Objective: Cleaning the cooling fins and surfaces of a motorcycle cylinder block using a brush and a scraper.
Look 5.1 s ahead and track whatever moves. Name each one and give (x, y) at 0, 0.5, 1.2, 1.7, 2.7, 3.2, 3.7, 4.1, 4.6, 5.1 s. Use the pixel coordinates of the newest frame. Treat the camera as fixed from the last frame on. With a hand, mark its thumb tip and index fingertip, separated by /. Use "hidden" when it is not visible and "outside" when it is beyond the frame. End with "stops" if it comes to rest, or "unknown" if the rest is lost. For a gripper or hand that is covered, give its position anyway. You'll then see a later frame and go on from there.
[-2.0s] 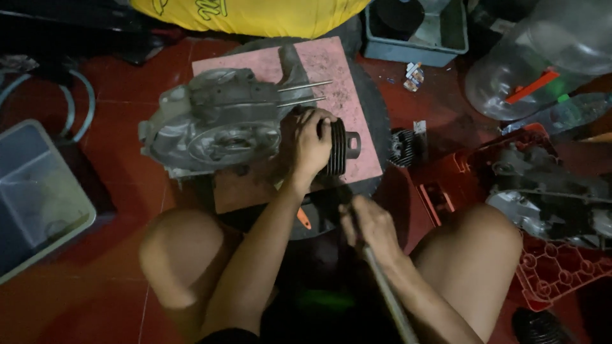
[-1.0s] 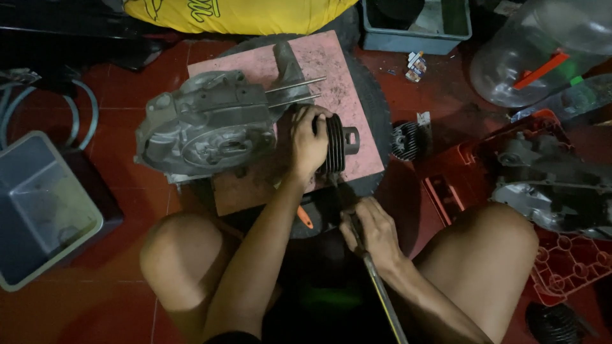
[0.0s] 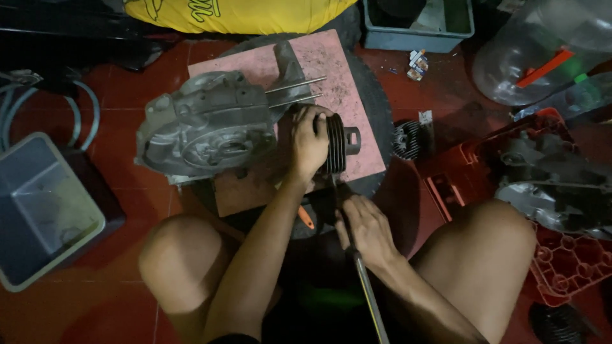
black finned cylinder block: (332, 143) (332, 143) (330, 141) (332, 140) (332, 142) (349, 147) (351, 149) (337, 146) stops
long metal-handled scraper: (359, 260) (361, 261) (376, 263) (377, 257) (400, 248) (404, 162) (436, 240) (416, 258) (377, 257) (348, 256)
left hand: (321, 118)/(330, 119) (321, 116)/(329, 118) (319, 110)/(326, 112) (319, 110)/(326, 112) (320, 111)/(327, 113) (350, 117)/(357, 118) (351, 121)/(358, 120) (328, 119)/(335, 119) (328, 116)/(334, 119) (338, 121)/(323, 112)
right hand: (336, 215)/(340, 212) (334, 210)/(340, 207) (347, 211)/(352, 207) (349, 209)/(350, 205) (357, 201)/(351, 193) (352, 185)/(349, 189) (375, 200)/(371, 197) (375, 225)/(360, 215) (372, 217)/(369, 212) (348, 225)/(346, 214)

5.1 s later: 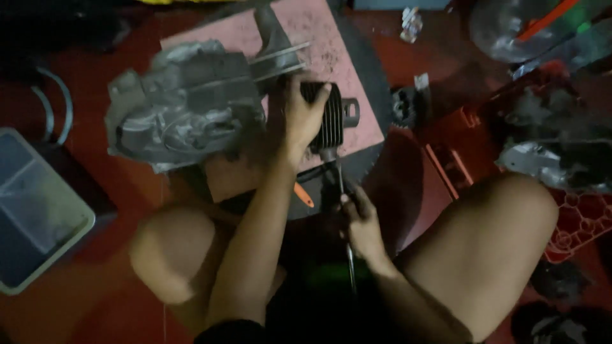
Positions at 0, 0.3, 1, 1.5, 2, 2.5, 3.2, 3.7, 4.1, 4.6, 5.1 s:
long metal-handled scraper: (347, 229) (349, 228) (350, 227) (350, 220) (351, 212) (352, 221) (351, 225) (351, 226) (354, 225) (354, 227) (348, 207)
right hand: (346, 199)/(343, 187) (343, 194)/(341, 176) (342, 193)/(337, 180) (343, 185)/(340, 167) (339, 180)/(336, 163) (340, 173)/(337, 157) (341, 186)/(337, 176) (342, 190)/(340, 177) (344, 183)/(340, 172) (340, 174)/(340, 171) (334, 168)/(335, 166)

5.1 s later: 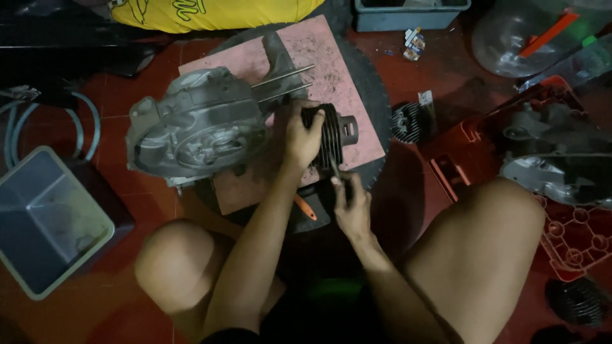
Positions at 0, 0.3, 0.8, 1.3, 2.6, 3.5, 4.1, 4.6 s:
long metal-handled scraper: (348, 218) (346, 218) (342, 241) (394, 157) (392, 27) (410, 43) (408, 33) (393, 44)
left hand: (324, 110)/(315, 104) (324, 113)/(319, 106) (322, 110)/(318, 103) (317, 104)/(317, 92) (329, 101)/(325, 93) (326, 98)/(327, 90) stops
right hand: (334, 181)/(336, 179) (338, 183)/(338, 182) (319, 204)/(325, 205) (357, 150)/(348, 139) (345, 90)/(351, 94) (366, 97)/(374, 104) (361, 90)/(369, 97) (351, 102)/(358, 107)

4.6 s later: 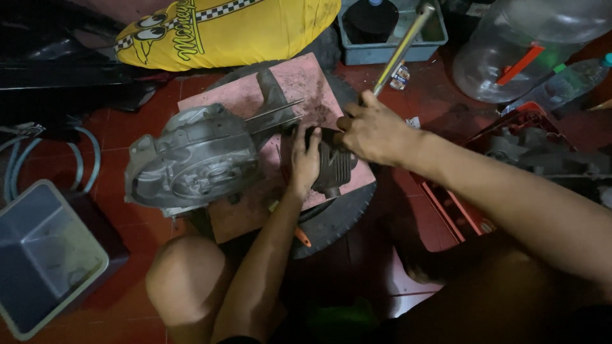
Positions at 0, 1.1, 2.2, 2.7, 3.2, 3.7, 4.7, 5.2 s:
long metal-handled scraper: (380, 86) (367, 98) (346, 142) (388, 73) (386, 86) (377, 75) (359, 84) (393, 73)
right hand: (344, 138)/(351, 142) (337, 148)/(341, 150) (324, 181)/(333, 183) (357, 123)/(366, 126) (346, 134)/(352, 136) (343, 132)/(350, 131) (335, 174)/(344, 146) (348, 150)/(367, 129)

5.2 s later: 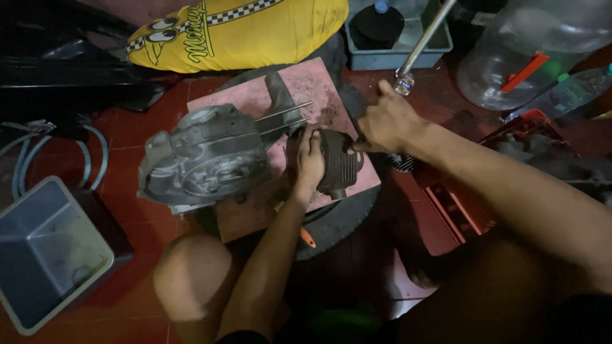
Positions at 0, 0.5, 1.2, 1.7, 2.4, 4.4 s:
black finned cylinder block: (335, 161) (336, 162) (332, 161) (330, 159) (330, 153) (311, 159)
long metal-handled scraper: (402, 75) (396, 94) (378, 100) (374, 105) (375, 95) hidden
left hand: (316, 132)/(323, 123) (317, 132)/(326, 124) (315, 131)/(323, 124) (315, 130)/(323, 122) (314, 122)/(307, 118) (316, 123)/(311, 115)
right hand: (355, 149)/(374, 129) (348, 144)/(355, 146) (343, 173)/(354, 158) (343, 188)/(355, 163) (344, 153)/(354, 149) (405, 267)/(400, 230)

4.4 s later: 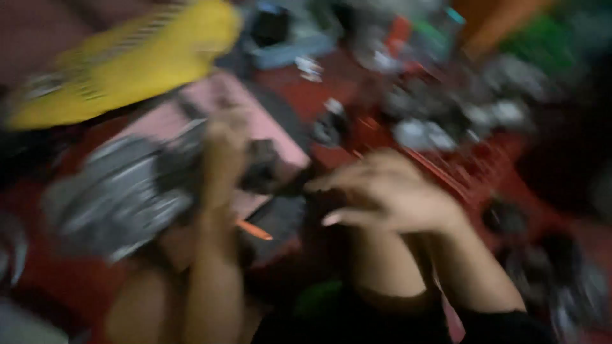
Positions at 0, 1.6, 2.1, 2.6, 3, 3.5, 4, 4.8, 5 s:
long metal-handled scraper: hidden (255, 86) (250, 88) (247, 93) (245, 96) (241, 101) (248, 108) (254, 107) (253, 105)
hammer: hidden hidden hidden hidden (325, 96) outside outside outside hidden
left hand: (248, 123)/(243, 117) (269, 93)/(266, 90) (259, 93)/(262, 93) (255, 99)/(259, 99) (251, 106)/(251, 99) (248, 105)/(253, 107) (255, 110)/(255, 123) (260, 112)/(258, 127) (260, 111)/(259, 124)

